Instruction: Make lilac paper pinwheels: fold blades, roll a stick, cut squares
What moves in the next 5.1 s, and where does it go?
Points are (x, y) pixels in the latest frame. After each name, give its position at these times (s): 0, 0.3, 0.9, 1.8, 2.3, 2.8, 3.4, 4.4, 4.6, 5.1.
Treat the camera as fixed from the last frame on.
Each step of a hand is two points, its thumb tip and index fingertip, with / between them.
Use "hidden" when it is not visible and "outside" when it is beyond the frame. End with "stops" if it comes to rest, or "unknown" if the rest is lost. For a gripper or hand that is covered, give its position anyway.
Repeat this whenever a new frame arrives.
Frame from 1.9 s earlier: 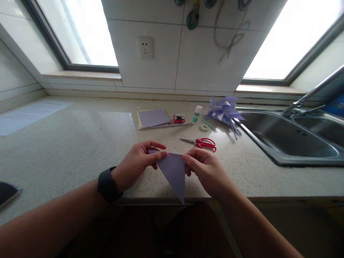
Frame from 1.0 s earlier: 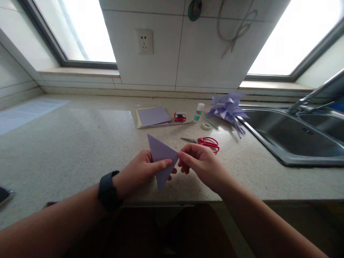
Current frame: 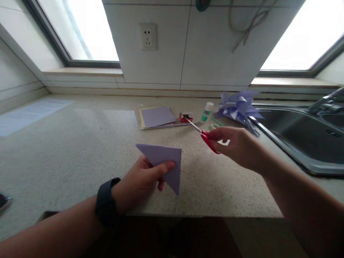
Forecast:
lilac paper square with diagonal cuts: (166, 161) (167, 160) (166, 155) (168, 159) (168, 159) (168, 159) (167, 157) (172, 158) (171, 157) (172, 143)
red-handled scissors: (204, 135) (196, 137) (196, 155) (193, 159) (193, 159) (193, 158) (196, 152) (201, 138) (201, 140) (202, 145)
left hand: (173, 163)/(174, 165) (175, 164)/(174, 162) (173, 157)/(172, 161) (175, 161)/(173, 167) (177, 161)/(174, 167) (177, 161)/(174, 167) (175, 158)/(173, 164) (167, 156)/(169, 143) (170, 154)/(170, 143) (167, 150)/(164, 144)
right hand: (207, 143)/(205, 139) (194, 145)/(194, 140) (188, 164)/(201, 159) (185, 169)/(200, 162) (185, 169)/(199, 161) (186, 168)/(199, 162) (190, 156)/(202, 154) (198, 140)/(205, 143) (178, 156)/(181, 142) (182, 138)/(180, 145)

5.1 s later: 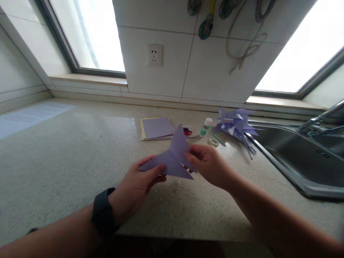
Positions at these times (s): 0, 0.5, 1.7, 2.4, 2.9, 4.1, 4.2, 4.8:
lilac paper square with diagonal cuts: (173, 158) (174, 157) (172, 165) (172, 175) (173, 174) (177, 177) (177, 177) (173, 172)
left hand: (168, 165)/(164, 158) (165, 161)/(163, 161) (168, 172)/(160, 173) (159, 161)/(162, 155) (161, 161)/(162, 152) (165, 208)/(178, 190) (165, 206)/(176, 188) (168, 187)/(169, 186)
right hand: (183, 154)/(181, 160) (188, 153)/(187, 150) (189, 163)/(184, 158) (191, 154)/(193, 145) (188, 161)/(189, 144) (188, 160)/(187, 148) (189, 159)/(188, 148) (184, 178)/(183, 169)

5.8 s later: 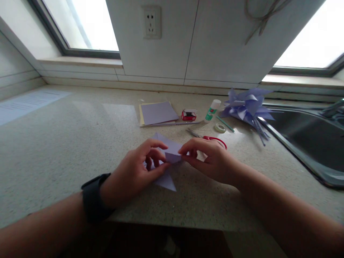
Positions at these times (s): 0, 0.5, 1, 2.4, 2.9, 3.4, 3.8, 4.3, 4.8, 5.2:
lilac paper square with diagonal cuts: (168, 158) (161, 153) (160, 152) (166, 157) (162, 159) (164, 162) (164, 164) (165, 166) (174, 169) (171, 167)
red-handled scissors: (207, 139) (207, 139) (207, 139) (237, 217) (230, 237) outside outside (212, 181) (212, 178) (211, 175)
left hand: (168, 166)/(166, 150) (170, 174)/(172, 170) (171, 178)/(177, 169) (175, 190)/(182, 184) (179, 206)/(177, 191) (180, 202)/(179, 199) (183, 188)/(180, 187) (184, 191)/(184, 193) (189, 190)/(177, 189) (188, 183)/(187, 196)
right hand: (185, 158)/(181, 156) (181, 174)/(179, 168) (181, 172)/(180, 173) (243, 227)/(226, 217) unknown

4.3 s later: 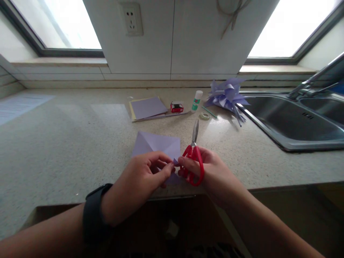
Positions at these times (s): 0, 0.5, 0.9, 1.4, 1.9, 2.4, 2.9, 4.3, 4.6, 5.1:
lilac paper square with diagonal cuts: (157, 149) (165, 151) (162, 148) (152, 132) (157, 131) (154, 130) (156, 129) stops
red-handled scissors: (193, 152) (193, 151) (192, 147) (203, 144) (190, 145) (188, 142) (188, 140) (185, 144) (187, 144) (198, 183)
left hand: (174, 166)/(175, 169) (178, 164)/(169, 168) (176, 159)/(177, 170) (168, 145)/(165, 151) (170, 142)/(169, 148) (171, 145)/(169, 150) (172, 147)/(171, 151) (173, 151)/(172, 159) (173, 150)/(172, 158) (171, 149)/(170, 155)
right hand: (176, 158)/(181, 158) (176, 158)/(184, 155) (176, 156)/(184, 154) (181, 153)/(187, 147) (171, 154)/(182, 145) (171, 150)/(182, 144) (171, 148)/(181, 144) (170, 154)/(182, 150) (173, 153)/(183, 149) (187, 200)/(203, 201)

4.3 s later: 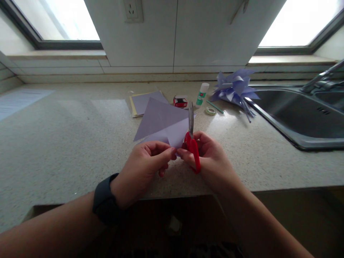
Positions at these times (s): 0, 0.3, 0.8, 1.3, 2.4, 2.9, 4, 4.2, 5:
lilac paper square with diagonal cuts: (163, 126) (163, 127) (161, 126) (160, 126) (161, 125) (160, 125) (159, 124) (163, 125) (177, 139)
red-handled scissors: (191, 141) (194, 141) (208, 185) (204, 183) (203, 182) (203, 182) (208, 179) (220, 152) (212, 151)
left hand: (178, 149)/(176, 157) (177, 148)/(176, 157) (175, 146)/(174, 154) (175, 146)/(174, 154) (175, 146)/(174, 153) (174, 146)/(174, 154) (174, 145)/(174, 154) (178, 149)/(177, 159) (183, 157)/(182, 167)
right hand: (174, 153)/(187, 147) (177, 151)/(188, 147) (194, 204)/(210, 205) (190, 197)/(209, 203) (189, 191)/(209, 201) (190, 191)/(210, 202) (193, 189)/(210, 195) (191, 165)/(203, 162) (185, 159)/(196, 156)

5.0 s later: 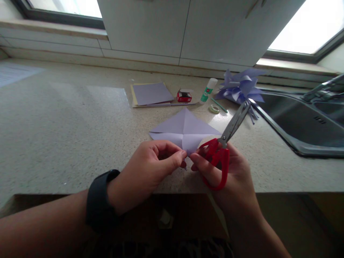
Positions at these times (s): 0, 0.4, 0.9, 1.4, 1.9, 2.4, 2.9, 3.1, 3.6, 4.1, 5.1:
lilac paper square with diagonal cuts: (183, 133) (185, 140) (180, 147) (179, 152) (182, 154) (180, 153) (177, 151) (178, 151) (180, 150) (179, 148) (177, 151)
red-handled scissors: (221, 148) (228, 146) (224, 149) (223, 156) (232, 168) (225, 165) (227, 164) (226, 162) (224, 161) (225, 160) (256, 210)
left hand: (188, 153)/(186, 163) (189, 161)/(184, 168) (182, 170)/(195, 159) (190, 176)/(197, 172) (194, 182)/(200, 174) (193, 185)/(201, 172) (190, 171)/(195, 167) (191, 171)/(195, 170) (195, 177)/(201, 173) (194, 178)/(201, 174) (194, 188)/(193, 183)
right hand: (191, 155)/(202, 153) (199, 152)/(208, 154) (199, 164)/(205, 155) (200, 177)/(207, 167) (208, 184)/(217, 176) (203, 176)/(211, 173) (203, 173)/(210, 172) (202, 173)/(211, 171) (200, 175)/(211, 172) (204, 169)/(212, 172) (247, 226)/(251, 228)

